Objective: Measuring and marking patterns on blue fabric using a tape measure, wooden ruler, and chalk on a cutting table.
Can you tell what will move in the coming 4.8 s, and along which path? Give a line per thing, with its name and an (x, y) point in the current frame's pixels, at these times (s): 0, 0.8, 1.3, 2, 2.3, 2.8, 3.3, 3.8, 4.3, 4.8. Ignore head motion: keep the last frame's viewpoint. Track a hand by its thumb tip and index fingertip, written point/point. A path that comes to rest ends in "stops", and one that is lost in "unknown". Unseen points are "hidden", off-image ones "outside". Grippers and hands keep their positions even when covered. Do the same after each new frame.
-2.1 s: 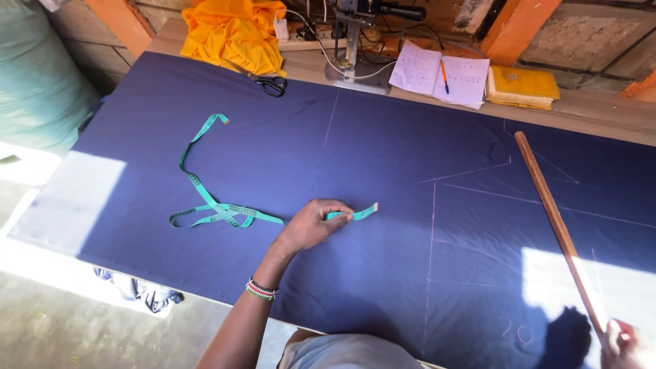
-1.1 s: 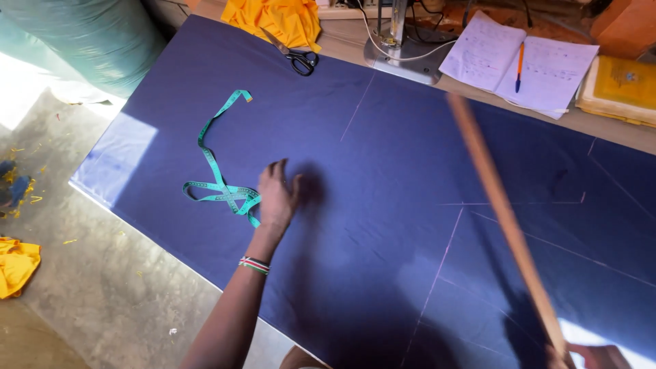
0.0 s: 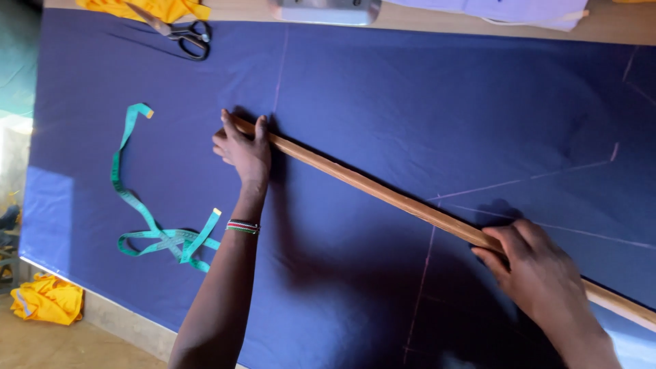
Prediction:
long wooden ruler: (456, 228) (454, 223) (456, 219) (468, 216) (466, 217) (458, 238) (462, 219) (477, 212) (482, 218) (473, 216)
left hand: (264, 118)/(223, 111) (247, 126)/(225, 112) (252, 124)/(235, 113) (253, 130)/(232, 116) (251, 129)/(229, 116) (252, 129)/(224, 117) (247, 127)/(224, 114) (380, 182)/(325, 147) (400, 195)/(325, 157) (409, 191)/(336, 164)
right hand: (475, 253)/(489, 231) (501, 251)/(503, 248) (505, 256)/(505, 240) (508, 242)/(513, 225) (505, 241)/(509, 225) (492, 269)/(497, 250) (505, 257)/(506, 239) (513, 245)/(516, 226) (515, 240)/(520, 228) (525, 238)/(515, 206)

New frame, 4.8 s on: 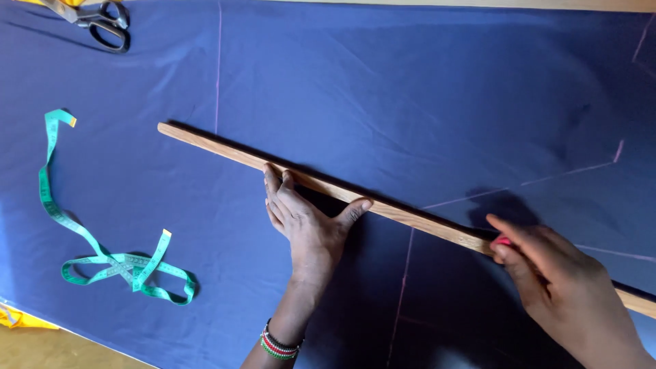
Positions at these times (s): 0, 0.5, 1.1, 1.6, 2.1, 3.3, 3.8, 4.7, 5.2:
long wooden ruler: (446, 232) (445, 228) (442, 231) (419, 236) (411, 236) (401, 226) (420, 243) (466, 325) outside
pink tailor's chalk: (501, 243) (449, 212) hidden hidden hidden hidden (383, 141) outside outside
left hand: (373, 205)/(288, 175) (376, 202)/(288, 171) (376, 201)/(287, 173) (375, 203)/(284, 172) (375, 198)/(283, 168) (381, 196)/(295, 165) (383, 203)/(292, 172) (333, 283)/(345, 278) outside
right hand: (504, 259)/(492, 221) (455, 223)/(448, 207) (434, 208)/(415, 206) (415, 200)/(400, 204) (358, 183)/(357, 189) (203, 129)/(206, 126) (392, 143)/(394, 137) unknown

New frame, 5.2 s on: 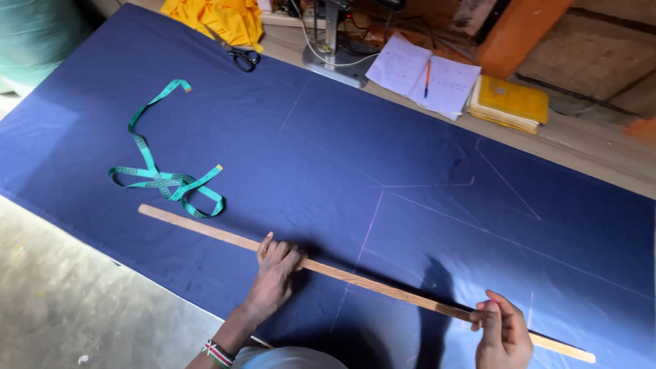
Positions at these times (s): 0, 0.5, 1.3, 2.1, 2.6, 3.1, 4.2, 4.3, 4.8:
long wooden ruler: (366, 283) (371, 306) (368, 313) (366, 310) (374, 308) (363, 313) (374, 324) stops
pink tailor's chalk: (491, 305) (464, 318) hidden hidden hidden hidden hidden hidden (415, 301)
left hand: (285, 269)/(306, 257) (283, 283)/(301, 276) (278, 293)/(294, 289) (283, 285)/(292, 284) (290, 278)/(301, 272) (289, 291)/(299, 287) (289, 301)/(297, 290) stops
right hand: (493, 302)/(490, 292) (468, 317)/(461, 305) (444, 325)/(439, 313) (437, 319)/(431, 305) (429, 307)/(424, 297) (424, 301)/(421, 292) (417, 298)/(413, 292) stops

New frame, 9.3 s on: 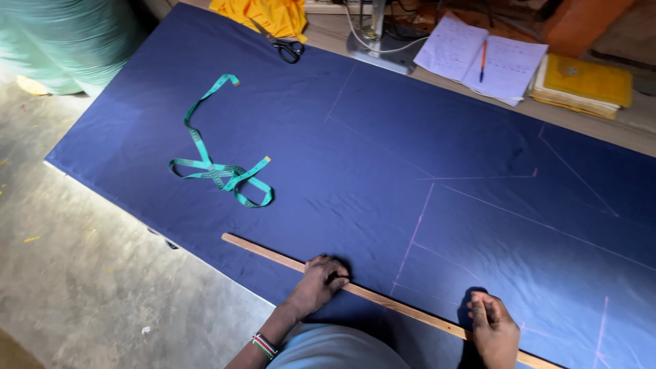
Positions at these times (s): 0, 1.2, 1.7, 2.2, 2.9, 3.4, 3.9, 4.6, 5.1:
pink tailor's chalk: (477, 298) (478, 299) (477, 303) (480, 302) (492, 314) (467, 291) hidden hidden (432, 228)
right hand: (476, 299)/(474, 295) (477, 301)/(474, 296) (477, 296)/(474, 294) (478, 297)/(479, 295) (495, 313)/(493, 305) (468, 292)/(465, 284) (438, 259)/(436, 254) (426, 244)/(421, 233) (420, 225)/(423, 228)

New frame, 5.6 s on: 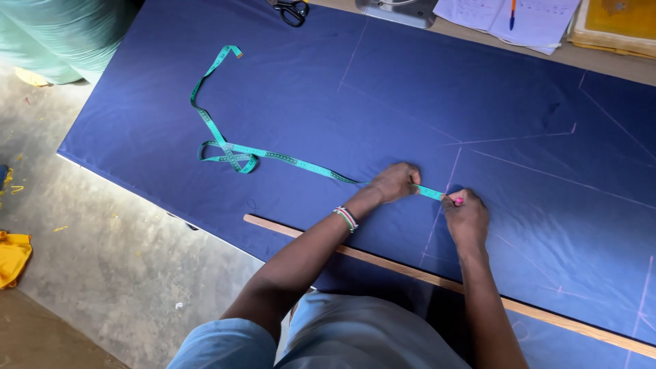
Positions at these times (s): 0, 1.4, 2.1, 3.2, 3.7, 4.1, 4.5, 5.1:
green tape measure: (228, 152) (217, 148) (217, 141) (218, 141) (214, 144) (212, 148) (212, 153) (208, 159)
left hand: (417, 188)/(420, 186) (289, 143)/(292, 139) (275, 127)/(275, 124) (256, 120)/(262, 122) (259, 128)/(263, 120) (269, 141)/(268, 129) (290, 135)/(265, 132) (300, 139)/(263, 129)

